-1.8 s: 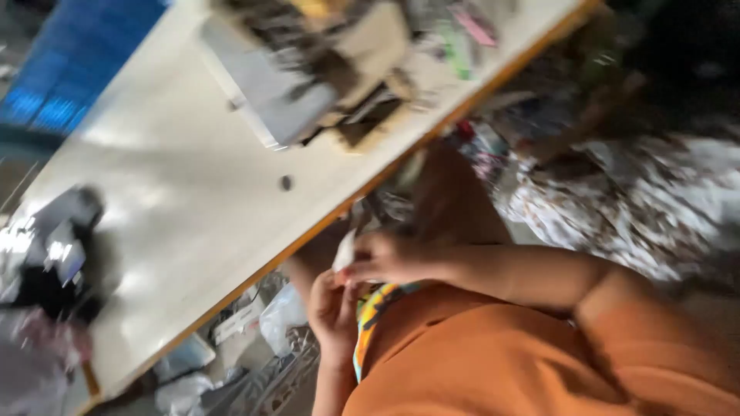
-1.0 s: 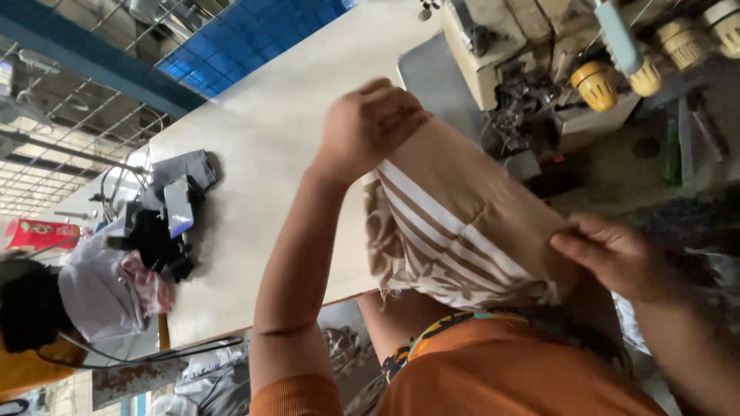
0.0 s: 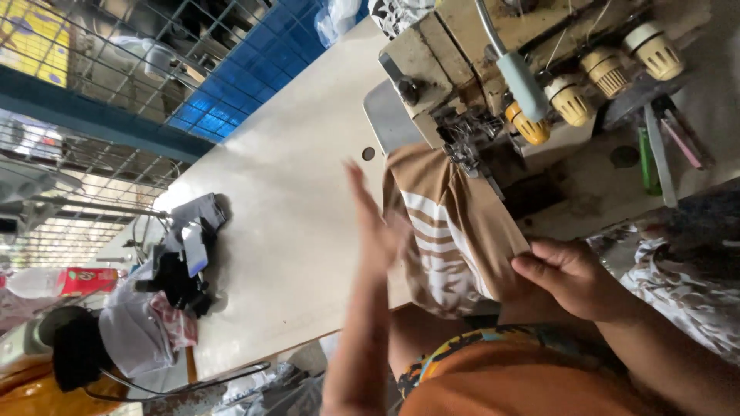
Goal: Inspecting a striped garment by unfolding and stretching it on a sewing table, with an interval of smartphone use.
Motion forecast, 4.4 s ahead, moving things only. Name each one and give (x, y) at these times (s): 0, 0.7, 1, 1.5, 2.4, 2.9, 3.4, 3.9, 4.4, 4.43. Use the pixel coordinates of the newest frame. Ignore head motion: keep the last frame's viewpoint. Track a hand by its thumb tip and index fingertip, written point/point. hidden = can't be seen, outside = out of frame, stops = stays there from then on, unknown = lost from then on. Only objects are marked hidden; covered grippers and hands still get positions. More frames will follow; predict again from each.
tan and white striped patterned garment: (451, 229) (435, 223) (437, 213) (440, 226) (445, 242) (465, 236) (437, 241) (446, 231) (439, 232) (437, 233)
left hand: (412, 221)/(349, 171) (353, 191)/(365, 179) (342, 183)/(298, 174) (365, 231)/(356, 224) (349, 226)/(341, 217) (411, 261)/(405, 249) (340, 230)/(333, 227) (392, 251)/(383, 248) (343, 212)/(347, 216) (345, 216)/(345, 215)
right hand: (518, 262)/(548, 279) (535, 298)/(528, 311) (531, 299)/(566, 317) (540, 298)/(521, 285) (561, 289)/(539, 275) (562, 285)/(544, 265) (558, 289)/(540, 268) (561, 287)/(544, 271) (564, 277)/(548, 252) (562, 278)/(546, 255)

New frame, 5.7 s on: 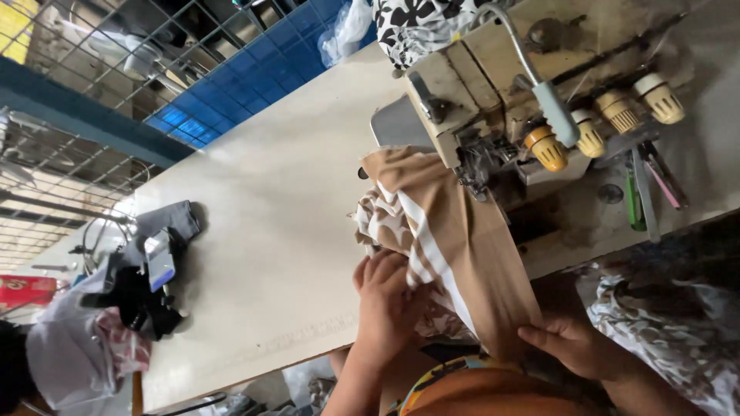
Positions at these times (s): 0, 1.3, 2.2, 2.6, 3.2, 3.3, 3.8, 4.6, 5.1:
tan and white striped patterned garment: (445, 243) (440, 251) (438, 249) (419, 247) (427, 243) (427, 242) (427, 244) (423, 237) (429, 246)
left hand: (429, 288)/(420, 279) (404, 274)/(397, 264) (439, 267)/(423, 266) (324, 246)/(311, 238) (374, 244)/(372, 249) (357, 232)/(358, 238) (420, 282)/(411, 272) (396, 261)/(388, 265) (457, 297)/(392, 243)
right hand: (523, 331)/(502, 332) (525, 332)/(511, 339) (521, 342)/(510, 356) (525, 336)/(503, 344) (527, 335)/(514, 346) (525, 338)/(530, 359) (527, 342)/(516, 363) (527, 342)/(521, 364) (528, 344)/(527, 365)

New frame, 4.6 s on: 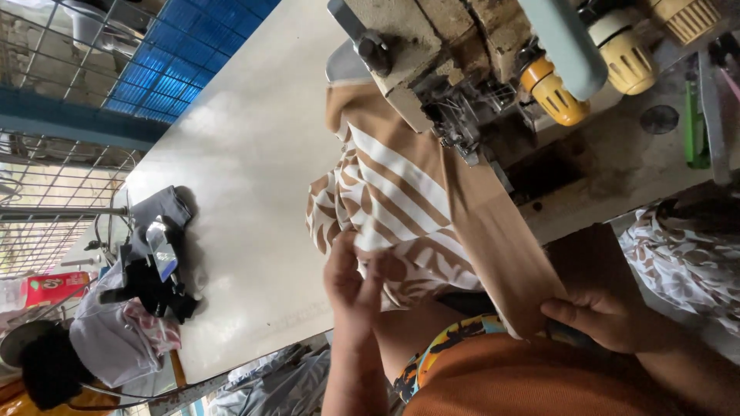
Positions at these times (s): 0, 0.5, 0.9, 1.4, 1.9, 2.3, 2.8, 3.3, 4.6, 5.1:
tan and white striped patterned garment: (416, 208) (426, 214) (425, 216) (427, 212) (423, 212) (419, 208) (410, 198) (412, 216) (420, 371) hidden
left hand: (378, 252)/(371, 256) (459, 275)/(378, 223) (360, 244)/(330, 219) (431, 246)/(413, 254) (349, 218)/(338, 186) (458, 259)/(384, 216) (510, 286)/(463, 230) (417, 183)/(360, 108) unknown
right hand: (547, 308)/(541, 330) (549, 311)/(548, 333) (548, 310)/(527, 322) (547, 312)/(520, 306) (553, 312)/(538, 325) (550, 314)/(582, 329) (558, 307)/(534, 306) (511, 303)/(512, 289) outside/(552, 415) unknown

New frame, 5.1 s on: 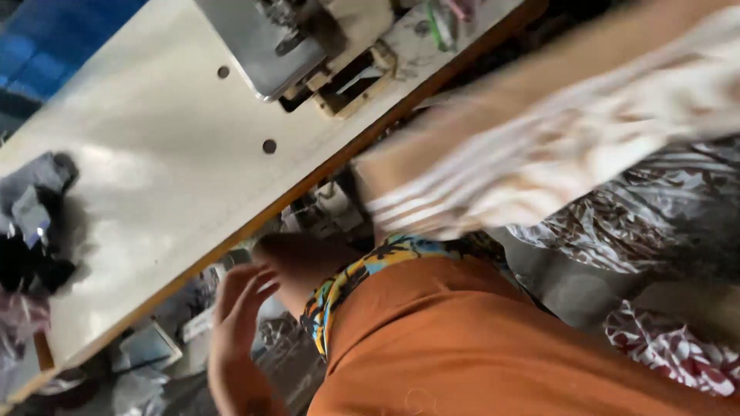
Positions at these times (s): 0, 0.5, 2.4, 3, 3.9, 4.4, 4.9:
smartphone in black strap mount: (31, 217) hidden (31, 222) outside (56, 105) (68, 101) (68, 102)
left hand: (263, 275)/(262, 267) (244, 273)/(233, 264) (36, 229)/(45, 228) (71, 165)/(66, 165) (122, 148)/(108, 135) (134, 148)/(118, 133) (138, 149)/(116, 132)

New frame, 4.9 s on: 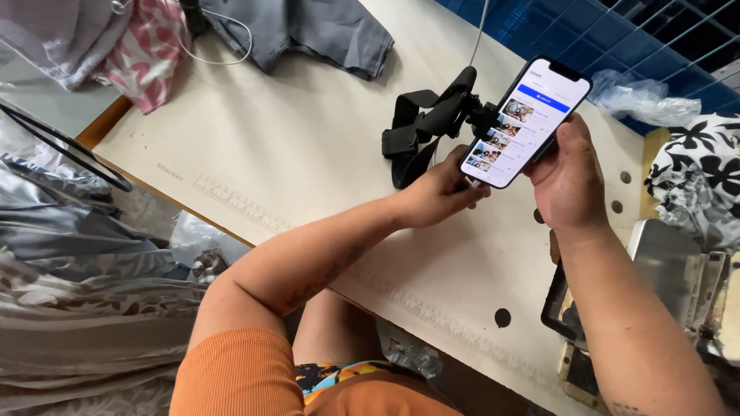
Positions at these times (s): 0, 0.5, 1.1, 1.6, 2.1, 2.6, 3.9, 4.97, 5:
smartphone in black strap mount: (525, 122) (528, 126) (527, 124) (527, 121) (533, 125) (530, 123) (530, 119) (497, 74) (487, 63)
left hand: (478, 190)/(487, 161) (485, 193)/(483, 166) (484, 192)/(486, 164) (483, 190)/(485, 163) (485, 194)/(485, 161) (484, 191)/(483, 165) (483, 185)/(481, 162) (448, 141)/(452, 89) (441, 132)/(443, 81)
right hand: (563, 123)/(537, 109) (545, 133)/(538, 109) (516, 149)/(537, 111) (500, 162)/(539, 113) (526, 131)/(545, 110) (508, 156)/(544, 112) (496, 166)/(548, 107) (570, 123)/(531, 98) (573, 121)/(532, 99)

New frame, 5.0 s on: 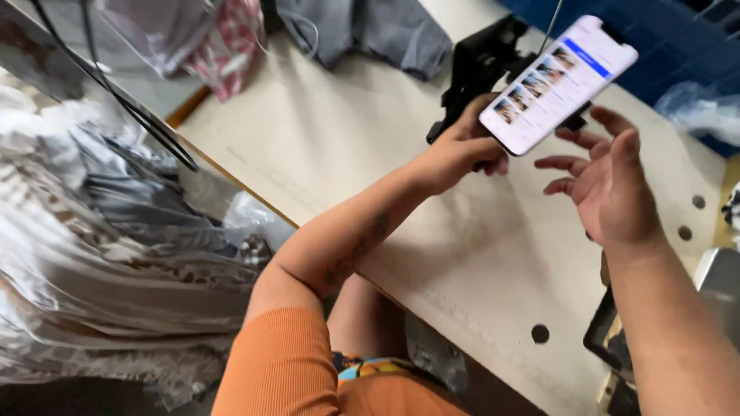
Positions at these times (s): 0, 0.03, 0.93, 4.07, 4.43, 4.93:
smartphone in black strap mount: (557, 86) (547, 74) outside hidden hidden hidden
tan and white patterned garment: hidden hidden hidden (13, 357) (141, 317) (349, 312)
left hand: (498, 151)/(507, 99) (491, 141)/(499, 90) (311, 37)/outside (39, 352)/(37, 356) (258, 313)/(248, 284) (147, 270)/(147, 269)
right hand: (633, 140)/(593, 112) (637, 139)/(594, 114) (634, 120)/(606, 109) unknown

